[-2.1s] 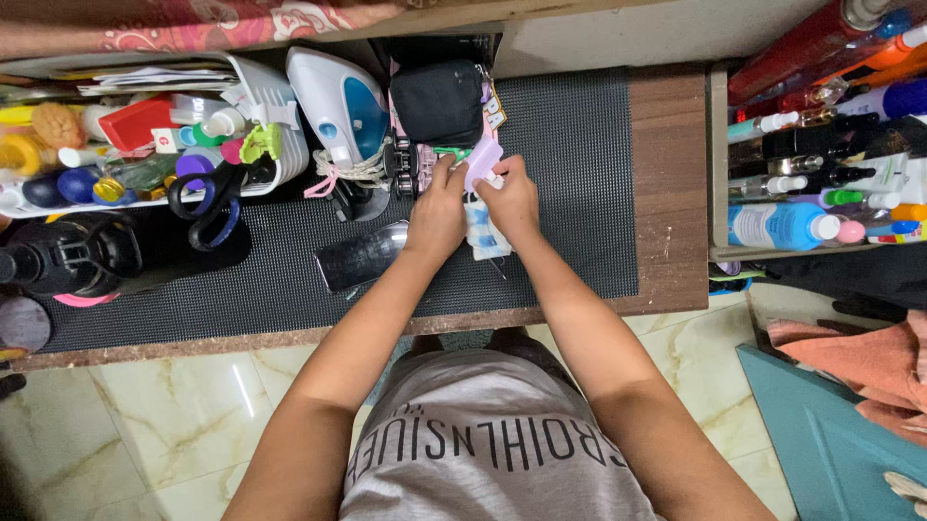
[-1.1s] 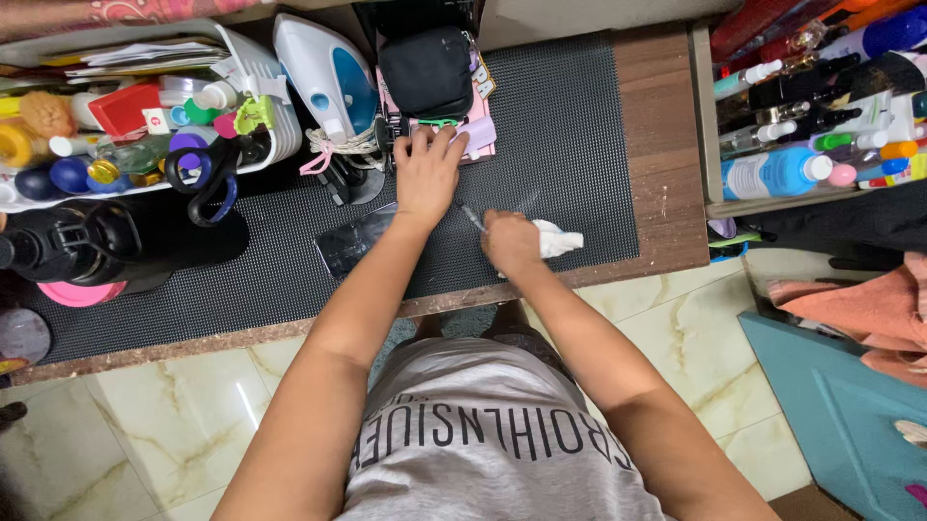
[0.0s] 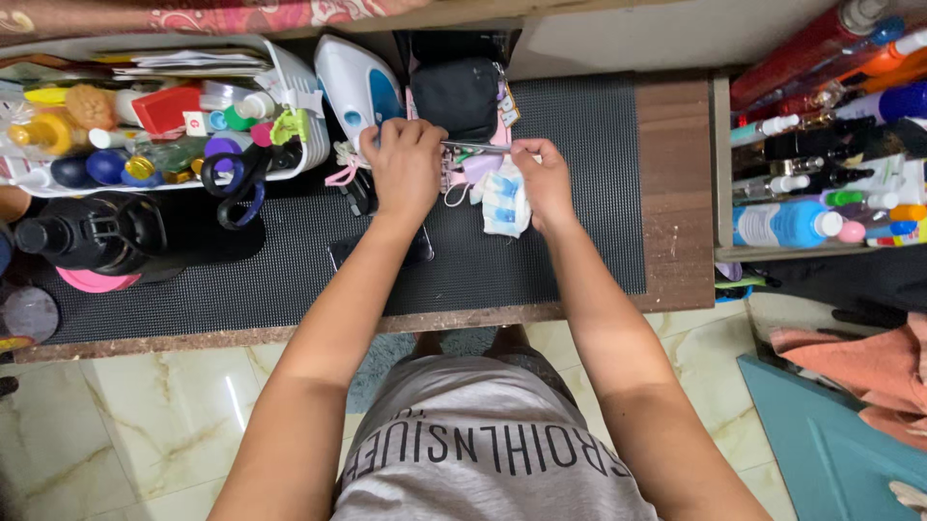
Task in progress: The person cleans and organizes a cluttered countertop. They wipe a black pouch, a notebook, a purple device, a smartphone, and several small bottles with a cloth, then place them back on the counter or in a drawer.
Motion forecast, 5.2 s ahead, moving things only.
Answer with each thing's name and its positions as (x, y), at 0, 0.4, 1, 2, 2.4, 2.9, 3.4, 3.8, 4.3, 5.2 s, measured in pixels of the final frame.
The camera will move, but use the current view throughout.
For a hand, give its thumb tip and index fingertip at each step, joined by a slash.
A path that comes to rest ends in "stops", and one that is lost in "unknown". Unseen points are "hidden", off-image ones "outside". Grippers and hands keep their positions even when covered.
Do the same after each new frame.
white and blue cloth: (504, 201) (497, 199) (481, 280) (453, 310) (453, 310) (500, 269) (481, 283) (500, 259) (482, 268) (452, 299)
thin pen: (475, 148) (456, 140) (485, 163) stops
smartphone in purple case: (352, 252) (352, 252) (392, 265) (341, 274) (367, 286) (421, 278) (470, 240) (481, 208) (463, 203) (422, 247)
black phone stand with round base: (361, 195) (361, 195) (361, 195) (374, 223) (413, 284) (405, 290) (392, 301) stops
left hand: (438, 145)/(442, 133) (441, 173)/(450, 158) (397, 297)/(374, 242) (379, 298)/(322, 259) (410, 306)/(354, 266) (394, 267)/(404, 254) (438, 259)/(463, 245) (441, 231)/(462, 212) (410, 225)/(461, 196) (439, 257)/(430, 216)
right hand: (514, 149)/(513, 146) (501, 153)/(511, 144) (508, 227)/(517, 215) (377, 232)/(395, 234) (431, 293)/(439, 283) (506, 282)/(501, 256) (475, 322)/(462, 298) (489, 305)/(478, 260) (484, 297)/(471, 257) (459, 310)/(445, 282)

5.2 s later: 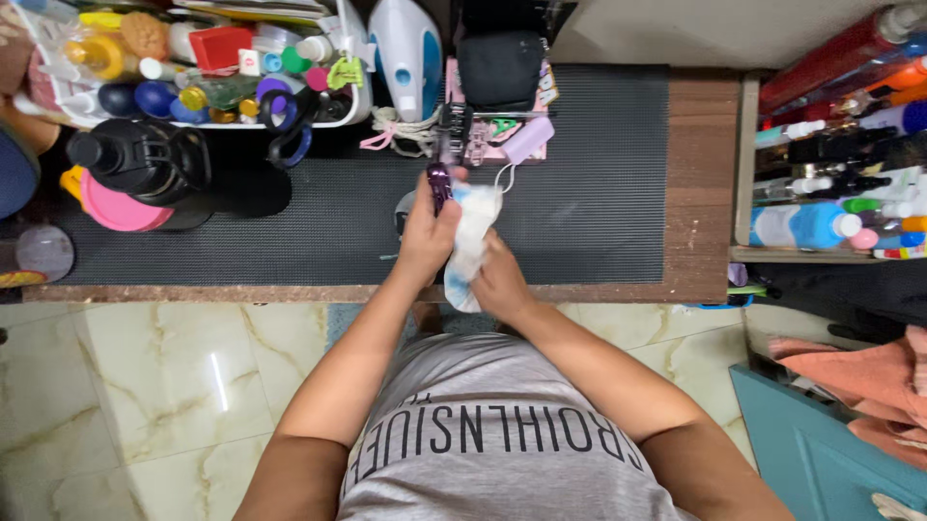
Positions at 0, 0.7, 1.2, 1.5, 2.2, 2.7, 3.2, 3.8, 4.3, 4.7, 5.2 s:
white and blue cloth: (469, 239) (483, 177) (468, 230) (485, 222) (512, 258) (640, 186) (638, 99) (709, 130) (857, 246) outside outside
smartphone in purple case: (440, 192) (451, 225) (442, 216) (450, 224) (494, 219) (618, 149) (605, 62) (621, 63) stops
blue bottle with white cap: (801, 226) (801, 226) (801, 226) (801, 226) (801, 226) (801, 226) (801, 226) (801, 226) (801, 226) (882, 222) (851, 209)
left hand: (455, 206)/(446, 171) (427, 202)/(465, 208) (453, 226)/(442, 205) (453, 228)/(447, 197) (477, 231)/(472, 214) (587, 154)/(592, 135) (606, 112)/(598, 79) (629, 151)/(634, 118) (761, 239)/(773, 214) (860, 252)/(894, 189) (872, 236)/(878, 177)
right hand: (467, 263)/(456, 235) (476, 190)/(472, 175) (477, 225)/(479, 205) (495, 220)/(495, 197) (506, 239)/(510, 237) (627, 166)/(630, 167) (615, 82)/(619, 79) (682, 122)/(695, 111) (849, 229)/(867, 217) (887, 255)/outside (895, 235)/(904, 209)

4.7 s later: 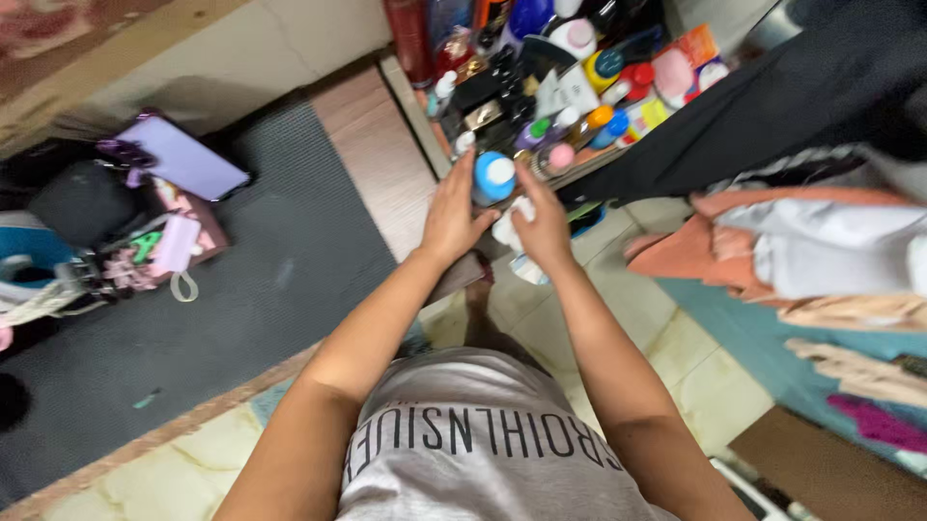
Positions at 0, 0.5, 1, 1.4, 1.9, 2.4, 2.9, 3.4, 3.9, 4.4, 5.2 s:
white and blue cloth: (516, 237) (493, 226) (361, 267) (311, 255) (254, 214) (376, 131) (362, 112) (244, 183) (185, 186) (468, 207) (413, 215)
blue bottle with white cap: (494, 178) (435, 201) (270, 217) (259, 194) (215, 145) (198, 138) stops
tall red spray can: (410, 36) (410, 36) (410, 36) (410, 36) (410, 36) (410, 36) (376, 41) (279, 117) (210, 96) stops
small clear spray bottle: (465, 145) (465, 145) (465, 145) (465, 145) (465, 145) (465, 145) (465, 145) (465, 145) (465, 145) (465, 145) (404, 178)
left hand: (495, 219)/(468, 152) (459, 223)/(410, 176) (298, 230)/(218, 211) (272, 222)/(183, 202) (227, 225)/(174, 191) (334, 149)/(307, 105) (328, 98)/(310, 40) (209, 187)/(186, 143) (119, 185)/(98, 142) (355, 207)/(344, 171) (393, 189)/(376, 165)
right hand: (515, 209)/(521, 162) (488, 202)/(477, 174) (330, 243)/(302, 197) (255, 221)/(246, 177) (200, 181)/(198, 136) (363, 83)/(390, 24) (325, 59)/outside (208, 153)/(203, 84) (126, 142)/(138, 89) (388, 179)/(371, 122) (381, 185)/(373, 165)

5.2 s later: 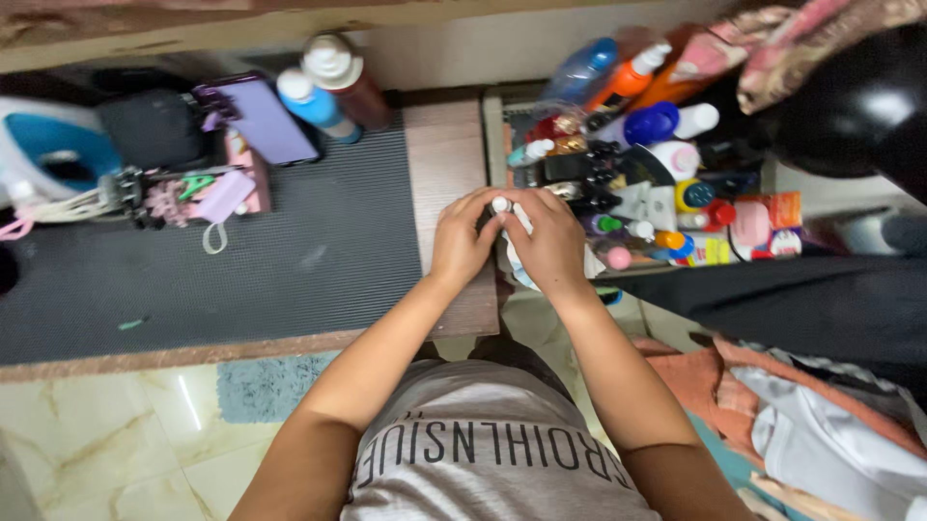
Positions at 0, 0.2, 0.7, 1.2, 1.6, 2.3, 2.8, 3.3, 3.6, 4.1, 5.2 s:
white and blue cloth: (519, 253) (449, 245) (330, 208) (340, 206) (580, 211) (851, 212) outside (909, 169) (850, 245) (851, 342) (872, 311)
small clear spray bottle: (501, 208) (436, 197) (337, 155) (343, 116) stops
black desk lamp: (855, 109) (855, 109) (855, 109) (855, 109) (855, 109) (830, 68) (848, 72) (882, 42) (908, 66) (869, 82) (869, 82)
left hand: (501, 219)/(498, 192) (431, 209)/(423, 181) (314, 168)/(302, 144) (308, 176)/(256, 138) (488, 194)/(484, 145) (794, 113)/(776, 121) (896, 90)/(860, 102) (903, 74)/(888, 72) (915, 88)/(906, 73) (762, 156)/(769, 176) (898, 236)/(913, 229)
right hand: (503, 215)/(506, 196) (428, 207)/(427, 187) (304, 162)/(300, 143) (315, 168)/(311, 138) (622, 213)/(622, 205) (888, 152)/outside outside outside (912, 182)/outside (892, 301)/outside outside

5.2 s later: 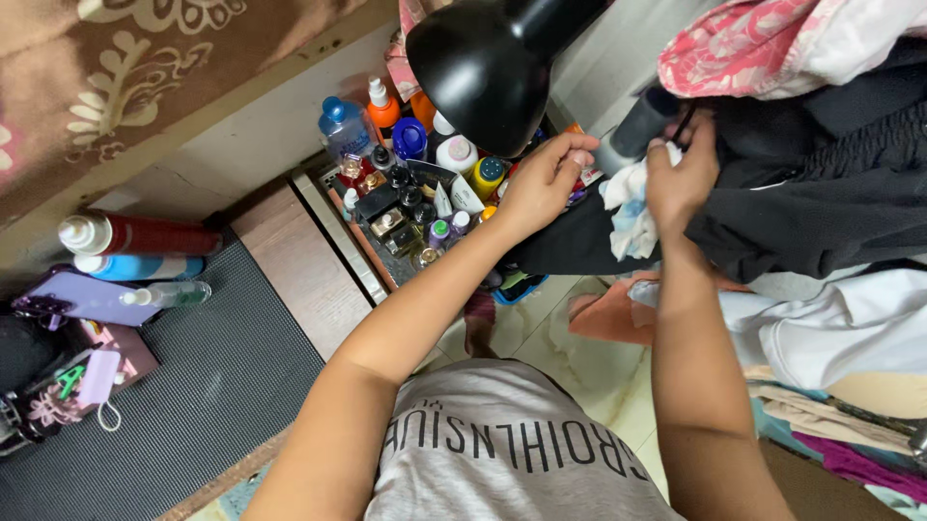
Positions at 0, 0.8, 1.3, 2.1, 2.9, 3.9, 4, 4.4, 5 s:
white and blue cloth: (632, 207) (569, 242) (543, 262) (509, 239) (450, 285) (375, 281) (344, 275) (287, 344) (320, 336)
black lamp cord with switch and blue clip: (684, 123) (567, 193) (540, 183) (530, 170) (586, 191) stops
round glass perfume bottle with gold top: (427, 258) hidden hidden hidden (396, 255) (361, 284) (360, 293) (330, 339) (335, 319)
left hand: (582, 157)/(592, 145) (540, 215)/(557, 192) (529, 187)/(538, 163) (505, 186)/(509, 150) (369, 267)/(372, 249) (356, 314)/(332, 269) (352, 327)/(329, 279) (332, 365)/(313, 313) (314, 390)/(297, 328)
right hand: (656, 143)/(678, 119) (623, 164)/(614, 159) (530, 216)/(556, 187) (510, 191)/(534, 190) (387, 266)/(383, 236) (355, 268)/(374, 227) (335, 290)/(359, 241) (292, 341)/(264, 331) (313, 354)/(307, 320)

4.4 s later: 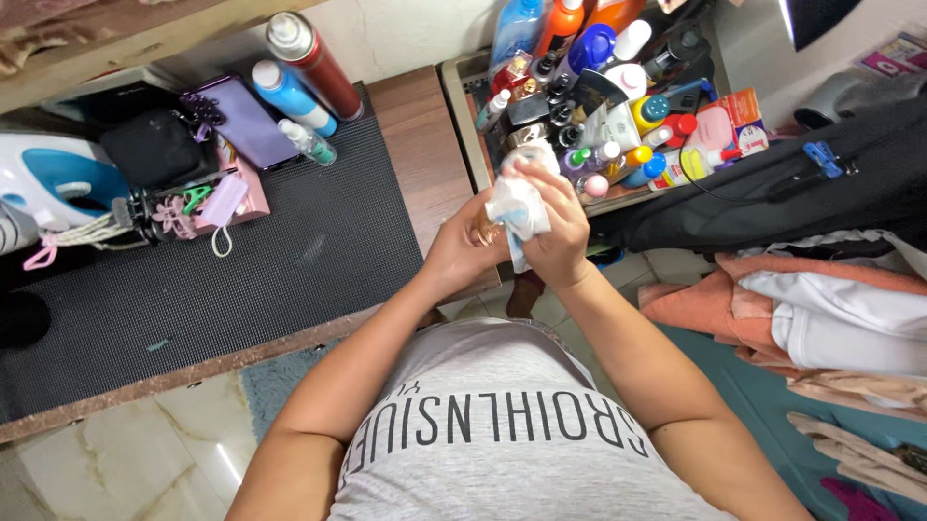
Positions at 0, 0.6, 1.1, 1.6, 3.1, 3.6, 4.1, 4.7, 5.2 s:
white and blue cloth: (519, 203) (556, 205) (529, 160) (478, 236) (453, 209) (578, 236) (596, 233) (415, 237) (366, 225)
round glass perfume bottle with gold top: (487, 227) (507, 208) (480, 173) (433, 176) (349, 134) stops
clear bottle with pink cap: (592, 187) (592, 187) (592, 187) (592, 187) (592, 187) (619, 154) (639, 142) (317, 169) (224, 166)
left hand: (515, 246)/(505, 191) (525, 258)/(514, 194) (506, 205)/(474, 151) (461, 198)/(404, 133) (407, 190)/(410, 164) (564, 198)/(577, 169) (579, 190)/(587, 159) (370, 216)/(343, 186) (321, 212)/(280, 182)
right hand: (518, 203)/(509, 181) (553, 219)/(538, 187) (525, 196)/(515, 163) (471, 156)/(448, 170) (443, 161)/(456, 169) (582, 198)/(628, 179) (584, 182)/(613, 162) (365, 212)/(373, 171) (303, 201)/(311, 160)

